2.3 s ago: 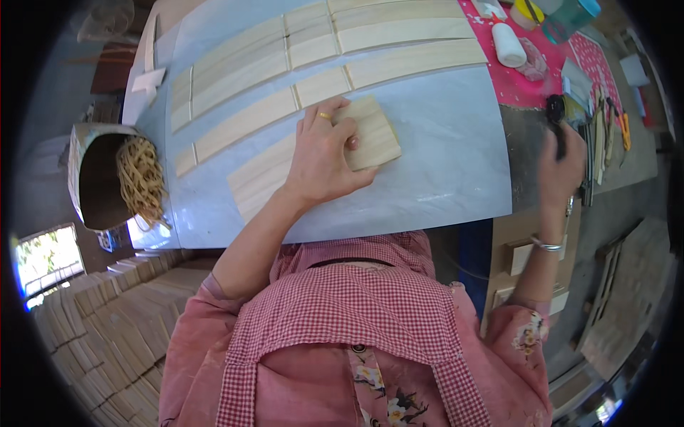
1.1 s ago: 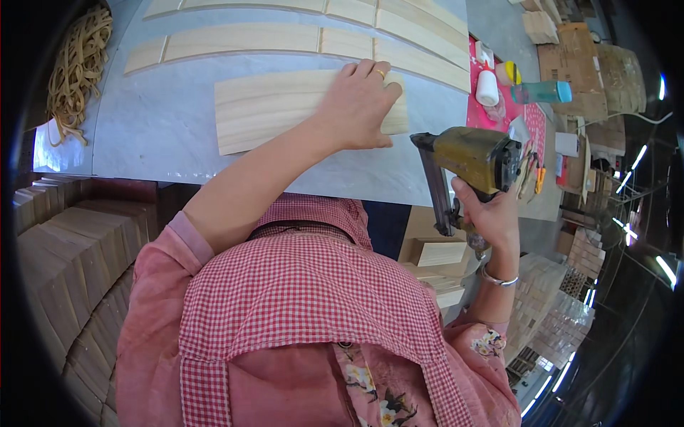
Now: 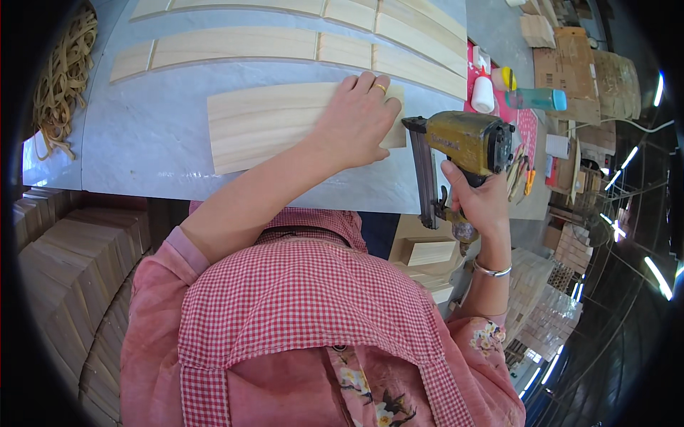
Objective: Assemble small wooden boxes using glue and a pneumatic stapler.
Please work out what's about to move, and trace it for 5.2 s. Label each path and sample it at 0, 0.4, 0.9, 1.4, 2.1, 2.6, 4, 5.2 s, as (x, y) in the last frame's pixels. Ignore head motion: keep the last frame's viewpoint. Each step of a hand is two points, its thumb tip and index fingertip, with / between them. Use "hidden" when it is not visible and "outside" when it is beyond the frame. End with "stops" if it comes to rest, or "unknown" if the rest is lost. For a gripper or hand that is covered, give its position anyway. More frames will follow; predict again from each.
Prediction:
rectangular wooden box with base: (305, 123) (304, 129) (307, 130) (314, 123) (357, 107) stops
yellow pneumatic stapler: (465, 149) (468, 142) (462, 106) (477, 116) (450, 165) (448, 165) (392, 186) (500, 234)
left hand: (382, 142)/(384, 109) (383, 143)/(382, 108) (384, 142)/(380, 103) (286, 161)/(289, 93) (308, 136)/(318, 78) (310, 138)/(319, 80) (287, 152)/(289, 85) (431, 251)/(439, 231)
right hand: (447, 167)/(452, 171) (451, 154)/(456, 159) (448, 122)/(456, 122) (463, 136)/(469, 131) (432, 188)/(440, 181) (426, 185)/(433, 188) (365, 216)/(381, 203) (493, 237)/(483, 235)

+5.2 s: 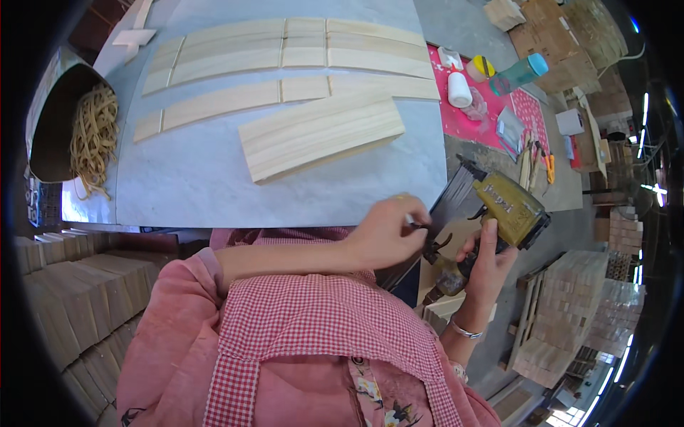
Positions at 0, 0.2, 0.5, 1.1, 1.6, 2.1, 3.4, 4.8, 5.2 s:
rectangular wooden box with base: (323, 133) (323, 133) (323, 133) (323, 133) (323, 133) (323, 133) (323, 133) (318, 133) (309, 135)
yellow pneumatic stapler: (500, 213) (520, 193) (480, 180) (476, 183) (483, 176) (485, 179) (485, 175) (442, 167) (405, 154)
strip of metal staples: hidden hidden (512, 146) (505, 150) (502, 144) (514, 149) (458, 165) hidden hidden
left hand: (426, 252)/(433, 231) (412, 257)/(409, 236) (423, 253)/(421, 249) (412, 232)/(416, 234) (409, 233)/(415, 233) (412, 239)/(417, 235) (411, 239)/(413, 233) (280, 170)/(270, 138) (267, 176)/(258, 146)
right hand: (491, 220)/(482, 222) (513, 195)/(500, 202) (492, 176)/(480, 190) (507, 158)/(508, 157) (504, 158)/(505, 157) (508, 166)/(508, 162) (451, 170)/(453, 164) (431, 196)/(439, 180) (397, 179)/(407, 161)

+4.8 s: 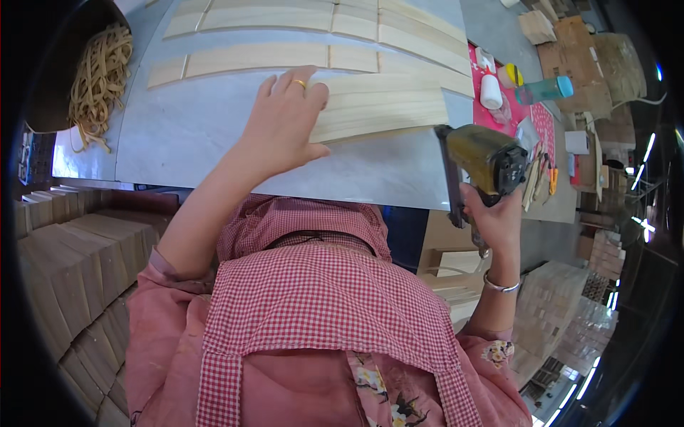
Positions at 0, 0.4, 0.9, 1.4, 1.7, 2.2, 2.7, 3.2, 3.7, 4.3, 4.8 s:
rectangular wooden box with base: (369, 107) (360, 107) (356, 107) (348, 103) (344, 104) (340, 104) (323, 92) (297, 95) (320, 114) (318, 110) (350, 113)
yellow pneumatic stapler: (481, 164) (456, 146) (457, 147) (408, 157) (391, 158) (395, 162) (362, 126) (365, 111) (367, 68) (386, 69) (447, 78)
left hand: (321, 137)/(321, 102) (305, 142)/(303, 109) (306, 141)/(303, 108) (304, 150)/(296, 108) (306, 148)/(298, 108) (307, 149)/(300, 95) (307, 150)/(296, 78) (259, 135)/(228, 82) (308, 115)/(290, 91) (309, 118)/(287, 96) (377, 137)/(373, 102)
right hand: (467, 189)/(475, 176) (446, 168)/(455, 153) (439, 173)/(448, 163) (393, 184)/(407, 164) (371, 192)/(386, 169) (367, 194)/(384, 172) (341, 152)/(363, 144) (354, 149)/(367, 118) (356, 102)/(373, 75) (378, 102)/(392, 81) (441, 103)/(451, 95)

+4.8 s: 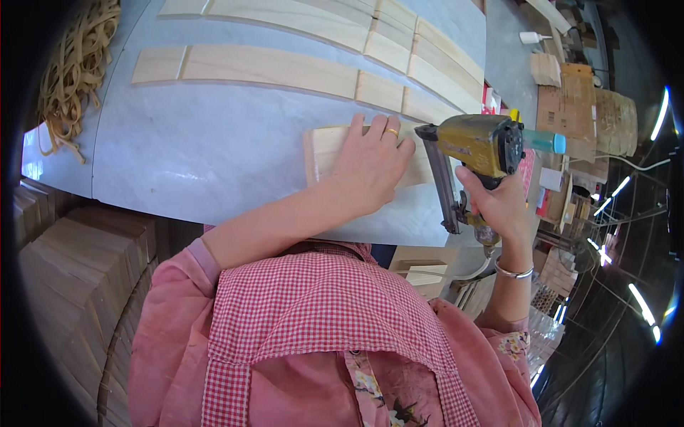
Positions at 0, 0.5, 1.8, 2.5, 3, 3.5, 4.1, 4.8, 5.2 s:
rectangular wooden box with base: (369, 156) (368, 157) (247, 116) hidden hidden hidden hidden hidden hidden
yellow pneumatic stapler: (473, 149) (469, 147) (477, 187) hidden hidden hidden (481, 200) stops
grooved folding wooden box-side strip: (345, 81) (345, 81) (345, 81) (345, 81) (345, 81) (345, 81) (331, 73) (378, 77) (376, 80)
left hand: (389, 183)/(394, 148) (388, 182)/(392, 148) (228, 162)/(217, 126) unknown
right hand: (462, 175)/(471, 163) (456, 170)/(464, 153) (470, 205)/(483, 195) (374, 150)/(383, 131) (364, 154)/(369, 134) (368, 165)/(372, 149) (433, 125)/(442, 102) (458, 144)/(463, 140) (420, 144)/(416, 129)

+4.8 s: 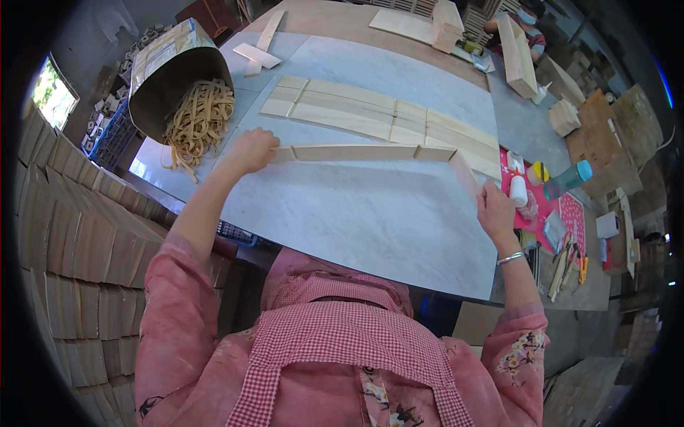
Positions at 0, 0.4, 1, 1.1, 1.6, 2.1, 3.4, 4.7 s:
grooved folding wooden box-side strip: (395, 153) (394, 157) (356, 190) (355, 190) (351, 189) (336, 185) (305, 191) (366, 215)
tan rubber band: hidden hidden hidden hidden hidden hidden (301, 144) (388, 251)
left hand: (263, 152)/(269, 146) (290, 173)/(303, 162) (315, 172)/(314, 167) (316, 172)/(313, 167) (310, 193)/(308, 167) (317, 219)/(310, 168) (312, 235)/(313, 182) (310, 241)/(311, 191)
right hand: (480, 200)/(482, 194) (446, 206)/(441, 195) (383, 214)/(386, 206) (383, 212)/(386, 205) (385, 212)/(387, 204) (328, 226)/(310, 211) (324, 135)/(324, 136) (445, 253)/(444, 240)

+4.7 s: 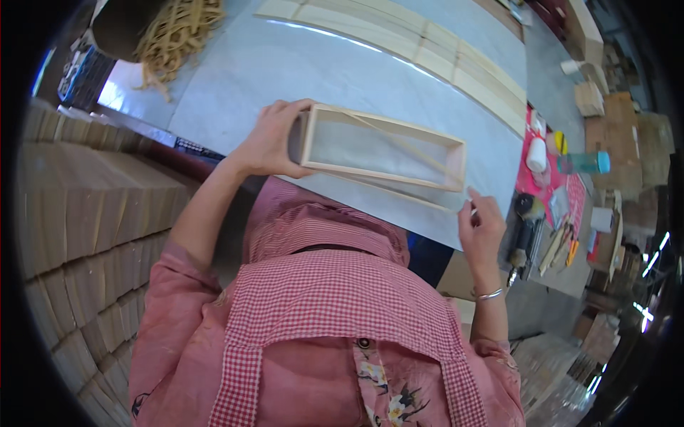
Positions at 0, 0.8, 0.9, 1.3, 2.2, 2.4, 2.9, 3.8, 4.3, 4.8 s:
grooved folding wooden box-side strip: (385, 148) (386, 147) (386, 146) (385, 143) (390, 144) (391, 142) (387, 145) (418, 121) (402, 136) (414, 109)
tan rubber band: (401, 194) (377, 173) (376, 172) (375, 167) (382, 172) (382, 170) (377, 172) (404, 145) (393, 159) hidden
left hand: (308, 169)/(316, 109) (303, 158)/(306, 141) (304, 154)/(306, 147) (305, 147)/(306, 145) (301, 167)/(299, 134) (297, 158)/(298, 126) (314, 71)/(316, 99) (344, 49)/(347, 58) (342, 84)/(337, 96) (317, 116)/(323, 73)
right hand: (462, 208)/(464, 193) (457, 184)/(462, 156) (457, 184)/(463, 156) (457, 183)/(464, 156) (443, 206)/(452, 188) (454, 202)/(460, 185) (483, 144)/(460, 166) (490, 154)/(489, 162) (471, 139)/(471, 165) (480, 145)/(482, 145)

